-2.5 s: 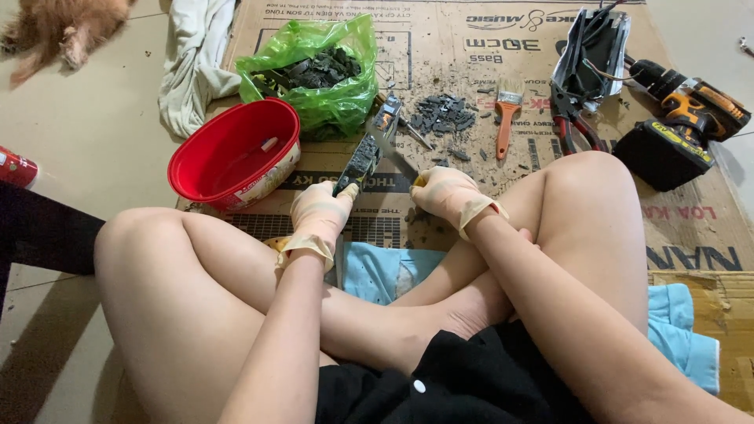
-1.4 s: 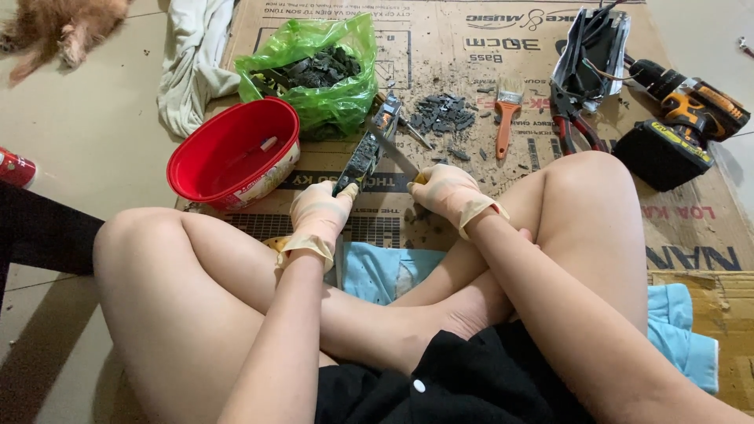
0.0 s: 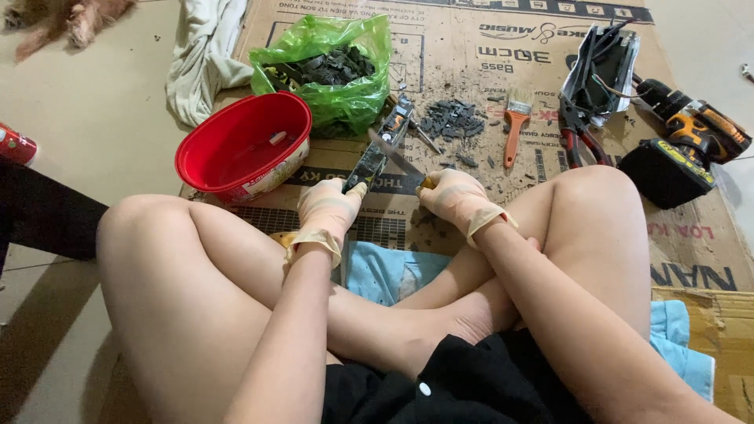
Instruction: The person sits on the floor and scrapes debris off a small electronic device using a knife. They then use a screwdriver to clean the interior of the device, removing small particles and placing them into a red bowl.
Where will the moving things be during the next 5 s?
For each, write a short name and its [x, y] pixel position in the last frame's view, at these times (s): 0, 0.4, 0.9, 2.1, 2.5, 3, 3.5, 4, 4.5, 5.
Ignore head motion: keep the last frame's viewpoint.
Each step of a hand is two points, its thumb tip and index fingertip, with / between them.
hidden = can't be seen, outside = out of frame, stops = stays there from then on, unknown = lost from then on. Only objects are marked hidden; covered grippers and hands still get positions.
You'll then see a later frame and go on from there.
small electronic circuit board device: [381, 145] [380, 145] [382, 144] [369, 160] [368, 161] [376, 163] [388, 161] stops
yellow-handled knife: [416, 173] [420, 172] [422, 173] [457, 170] stops
brown-handled screwdriver: [416, 128] [416, 128] [416, 128] [407, 118] [413, 118] [470, 106] [427, 210] [434, 210] [433, 214] [429, 214]
left hand: [365, 184]/[346, 190] [365, 184]/[347, 190] [363, 180]/[344, 191] [359, 201]/[348, 237] [332, 214]/[328, 212] [329, 201]/[325, 205] [371, 212]/[372, 219] [374, 214]/[358, 221] stops
right hand: [421, 192]/[425, 189] [425, 190]/[425, 188] [424, 188]/[426, 186] [409, 119]/[418, 119] [403, 120]/[421, 114] [462, 105]/[470, 102] [438, 186]/[424, 205] [433, 211]/[434, 198] [437, 218]/[436, 207] [432, 217]/[433, 204]

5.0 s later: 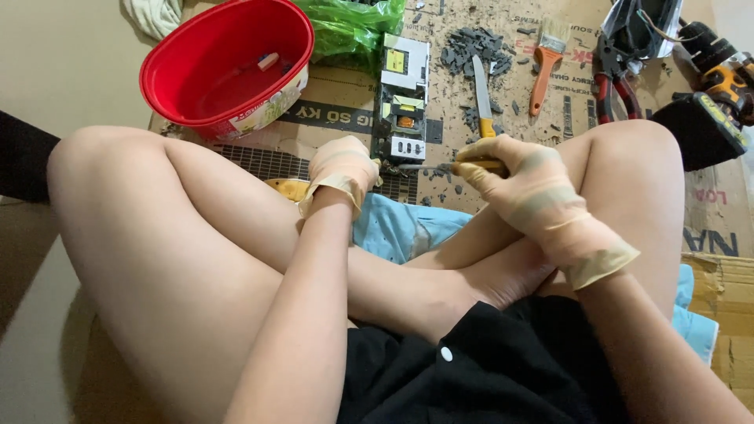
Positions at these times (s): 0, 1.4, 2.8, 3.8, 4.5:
brown-handled screwdriver: [452, 167] [419, 136] [429, 152] [448, 148] [444, 152]
left hand: [377, 164]/[359, 166] [364, 175]/[361, 169] [365, 172]/[359, 176] [394, 173]/[363, 173] [396, 171]/[360, 170]
right hand: [460, 172]/[459, 156] [411, 133]/[420, 125] [433, 118]/[444, 133] [463, 114]/[465, 123] [448, 126]/[449, 140]

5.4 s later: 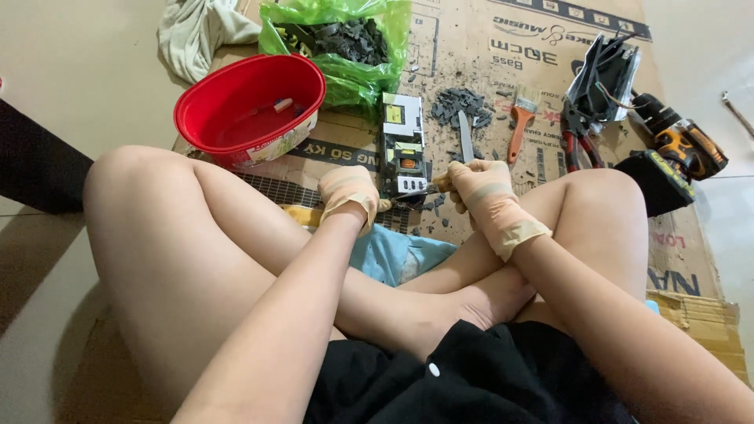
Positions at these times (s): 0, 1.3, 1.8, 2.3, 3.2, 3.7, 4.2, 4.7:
brown-handled screwdriver: [437, 187] [440, 187] [443, 184] [432, 193] [422, 169] [436, 175] [445, 179] [443, 181]
left hand: [362, 207]/[358, 199] [371, 209]/[362, 200] [368, 206]/[364, 199] [373, 204]/[363, 198] [404, 137]/[406, 108] stops
right hand: [451, 164]/[446, 182] [456, 167]/[451, 182] [460, 168]/[453, 181] [451, 174]/[451, 182] [428, 137]/[440, 156] [435, 155]/[447, 160] [450, 153]/[458, 162] [451, 152]/[453, 162]

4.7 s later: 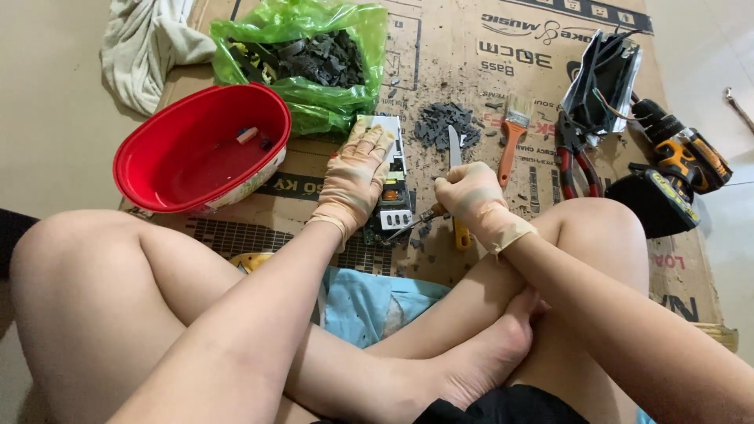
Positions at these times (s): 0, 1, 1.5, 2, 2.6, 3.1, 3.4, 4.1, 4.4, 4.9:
brown-handled screwdriver: [430, 213] [433, 215] [420, 202] [411, 208] [413, 199] stops
left hand: [386, 165]/[386, 131] [387, 164]/[388, 132] [388, 167]/[385, 133] [386, 165]/[391, 133] [384, 173]/[379, 154] [388, 158]/[391, 135] [403, 146]/[382, 103] [399, 145]/[380, 102] [401, 146]/[381, 103] [400, 146]/[388, 111]
right hand: [437, 182]/[440, 191] [437, 152]/[442, 181] [439, 118]/[443, 160] [398, 151]/[424, 177] [406, 158]/[409, 190] [415, 146]/[432, 163] [418, 129]/[431, 135] [491, 73]/[475, 80] [507, 126]/[505, 132] [408, 102]/[448, 83]

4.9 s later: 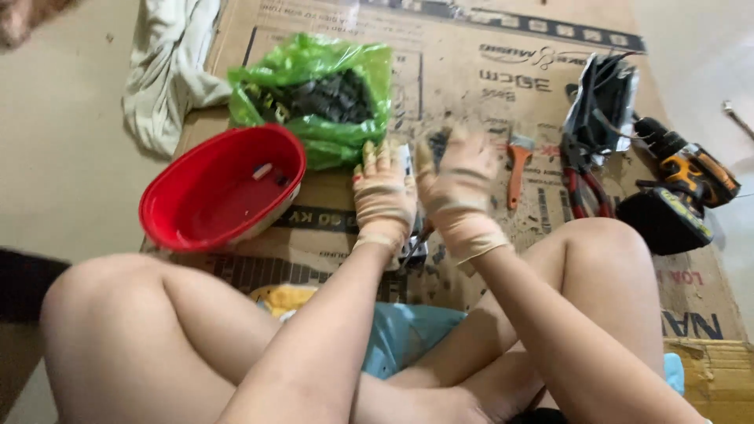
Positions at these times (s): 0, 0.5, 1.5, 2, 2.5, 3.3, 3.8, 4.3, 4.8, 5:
brown-handled screwdriver: [425, 227] [433, 235] [446, 248] [441, 250] [433, 257] [425, 261] [418, 268] [418, 267] [417, 270] [418, 274]
right hand: [417, 136]/[455, 117] [410, 183]/[426, 165] [443, 214]/[455, 223] [437, 198]/[445, 219] [425, 226]/[447, 241] [414, 245]/[444, 262] [414, 269]/[439, 266] [419, 268]/[441, 267] [411, 268]/[441, 290] [409, 268]/[435, 302]

